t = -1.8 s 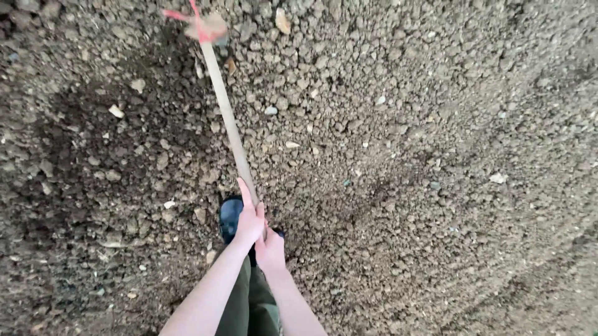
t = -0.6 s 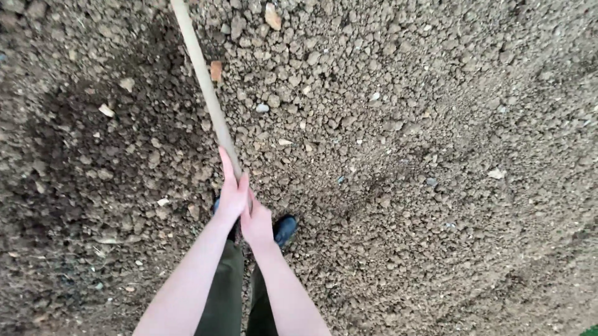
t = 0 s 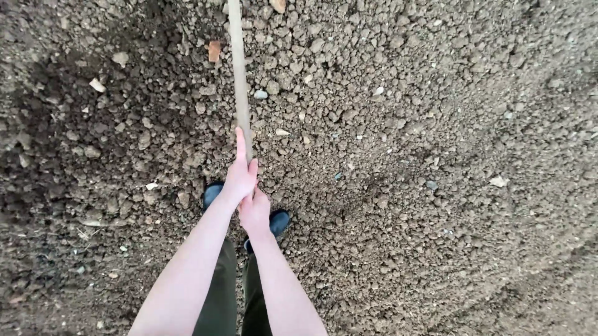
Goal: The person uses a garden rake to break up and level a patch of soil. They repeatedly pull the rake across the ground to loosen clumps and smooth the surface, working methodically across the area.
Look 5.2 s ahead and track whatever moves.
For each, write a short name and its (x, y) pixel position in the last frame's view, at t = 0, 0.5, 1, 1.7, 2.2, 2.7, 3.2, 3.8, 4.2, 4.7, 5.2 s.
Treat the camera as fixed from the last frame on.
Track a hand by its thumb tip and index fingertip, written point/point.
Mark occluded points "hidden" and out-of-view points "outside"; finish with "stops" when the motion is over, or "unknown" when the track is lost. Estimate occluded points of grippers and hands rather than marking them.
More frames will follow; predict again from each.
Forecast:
wooden-handled garden hoe with red prongs: (240, 84) (234, 118) (233, 123) (221, 128) (232, 159) (240, 131) (239, 154) (239, 111) (250, 123) (230, 135) (235, 142)
left hand: (257, 163)/(239, 128) (262, 183)/(240, 154) (270, 202)/(246, 173) (255, 217)/(231, 187) (256, 231)/(238, 198) (256, 204)/(241, 171) (261, 230)/(244, 198) (255, 172)/(237, 142) (266, 192)/(250, 163) (257, 215)/(232, 186) (258, 206)/(240, 185)
right hand: (252, 185)/(242, 199) (262, 198)/(252, 219) (260, 220)/(256, 230) (250, 235)/(244, 246) (253, 247)/(244, 271) (252, 220)/(237, 248) (254, 242)/(244, 265) (247, 182)/(240, 183) (257, 205)/(247, 219) (247, 243)/(240, 255) (248, 221)/(241, 244)

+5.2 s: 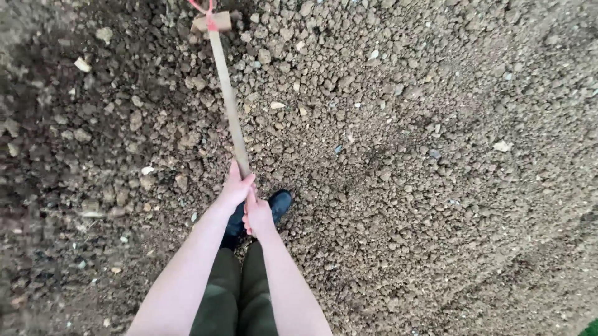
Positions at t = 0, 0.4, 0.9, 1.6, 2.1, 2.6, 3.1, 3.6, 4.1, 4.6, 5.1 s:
wooden-handled garden hoe with red prongs: (231, 107) (219, 89) (223, 98) (233, 102) (245, 91) (240, 96) (240, 95) (231, 108) (234, 129) (225, 108) (202, 85)
left hand: (259, 174)/(239, 155) (243, 167)/(221, 146) (246, 171)/(233, 159) (257, 171)/(240, 158) (257, 166)/(244, 147) (259, 172)/(245, 153) (260, 163)/(255, 152) (263, 179)/(238, 159) (264, 191)/(245, 177) (253, 174)/(246, 170) (229, 143)/(221, 141)
right hand: (250, 188)/(245, 213) (241, 182)/(232, 201) (247, 185)/(238, 209) (256, 186)/(253, 199) (258, 186)/(247, 197) (253, 188)/(247, 206) (256, 175)/(251, 198) (254, 196)/(249, 219) (268, 226)/(264, 251) (249, 196)/(250, 217) (218, 169)/(226, 184)

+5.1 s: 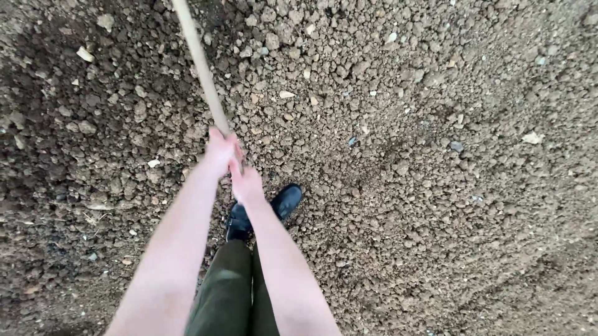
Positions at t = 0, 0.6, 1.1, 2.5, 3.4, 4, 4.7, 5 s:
wooden-handled garden hoe with red prongs: (204, 73) (207, 53) (232, 67) (236, 66) (225, 65) (235, 69) (252, 71) (262, 49)
left hand: (234, 135)/(225, 133) (242, 116)/(207, 89) (272, 153)/(245, 119) (277, 158)/(247, 124) (263, 143)/(234, 112) (268, 144)/(240, 113) (277, 145)/(254, 116) (286, 123)/(261, 91)
right hand: (220, 163)/(230, 180) (239, 143)/(237, 155) (264, 178)/(260, 195) (266, 186)/(265, 194) (257, 175)/(254, 179) (260, 177)/(259, 176) (268, 169)/(263, 185) (273, 158)/(267, 162)

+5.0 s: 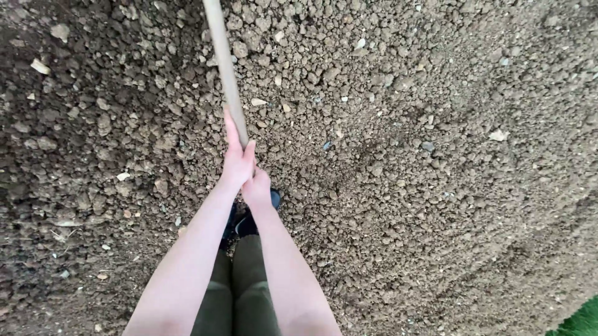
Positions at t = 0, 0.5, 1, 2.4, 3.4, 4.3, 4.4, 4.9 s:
wooden-handled garden hoe with red prongs: (225, 65) (232, 87) (216, 58) (245, 78) (246, 76) (214, 74) (214, 76) (215, 127)
left hand: (254, 139)/(226, 108) (270, 175)/(243, 147) (244, 121)/(220, 96) (272, 155)/(250, 127) (266, 151)/(246, 121) (241, 144)/(216, 110) (240, 145)/(216, 117) (256, 206)/(225, 179)
right hand: (244, 172)/(239, 176) (266, 197)/(261, 217) (242, 160)/(236, 175) (262, 186)/(251, 204) (259, 173)/(247, 193) (236, 161)/(227, 184) (240, 166)/(229, 187) (253, 230)/(251, 252)

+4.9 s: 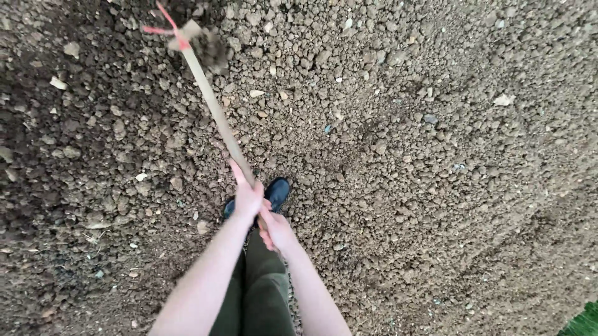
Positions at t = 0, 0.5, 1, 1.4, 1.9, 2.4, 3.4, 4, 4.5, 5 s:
wooden-handled garden hoe with red prongs: (216, 112) (236, 130) (206, 100) (199, 93) (250, 132) (252, 132) (214, 74) (212, 106) (180, 71) (213, 106)
left hand: (261, 182)/(231, 159) (279, 211)/(248, 193) (245, 172)/(219, 144) (210, 143)/(237, 171) (286, 214)/(263, 188) (293, 206)/(282, 201) (250, 134)/(224, 104) (256, 169)/(224, 137) (211, 122)/(189, 95) (253, 174)/(243, 160)
right hand: (262, 205)/(262, 226) (283, 240)/(276, 248) (241, 194)/(238, 210) (237, 203)/(235, 205) (285, 238)/(285, 248) (289, 232)/(292, 241) (243, 162)/(240, 177) (253, 196)/(250, 221) (214, 140)/(206, 168) (257, 201)/(254, 227)

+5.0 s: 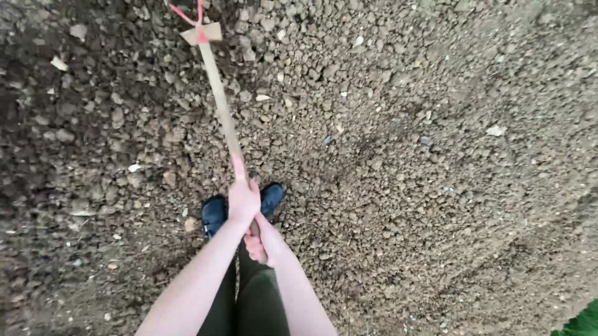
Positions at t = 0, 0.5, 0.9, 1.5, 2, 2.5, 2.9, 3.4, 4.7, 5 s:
wooden-handled garden hoe with red prongs: (222, 107) (222, 54) (243, 76) (256, 57) (255, 35) (250, 4) outside (251, 15) (222, 27) (208, 20)
left hand: (255, 179)/(246, 164) (253, 104)/(227, 71) (281, 140)/(249, 111) (293, 124)/(268, 92) (282, 105)/(259, 76) (274, 61)/(253, 24) (266, 60)/(245, 20) (277, 75)/(257, 39) (262, 106)/(238, 71) (248, 82)/(215, 51)
right hand: (255, 206)/(249, 231) (245, 117)/(238, 140) (278, 156)/(273, 184) (280, 160)/(281, 158) (277, 143)/(279, 148) (269, 100)/(270, 102) (265, 98)/(265, 100) (267, 117)/(266, 121) (258, 150)/(256, 161) (251, 126)/(248, 138)

